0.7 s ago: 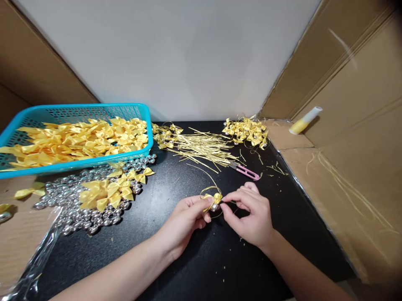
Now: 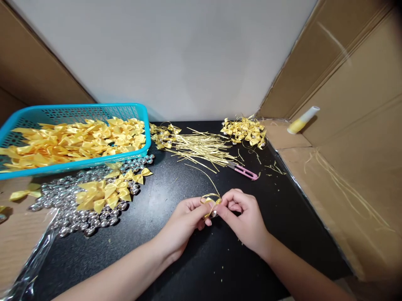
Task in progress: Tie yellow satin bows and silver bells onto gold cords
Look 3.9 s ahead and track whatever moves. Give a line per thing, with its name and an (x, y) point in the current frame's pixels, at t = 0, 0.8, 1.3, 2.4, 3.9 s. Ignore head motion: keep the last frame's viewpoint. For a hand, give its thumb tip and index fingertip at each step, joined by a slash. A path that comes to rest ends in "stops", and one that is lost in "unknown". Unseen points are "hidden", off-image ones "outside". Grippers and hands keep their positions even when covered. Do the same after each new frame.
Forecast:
right hand: (217, 205)/(221, 213) (211, 211)/(217, 212) (218, 206)/(221, 216) (221, 217)/(225, 215) (357, 70)/(328, 126)

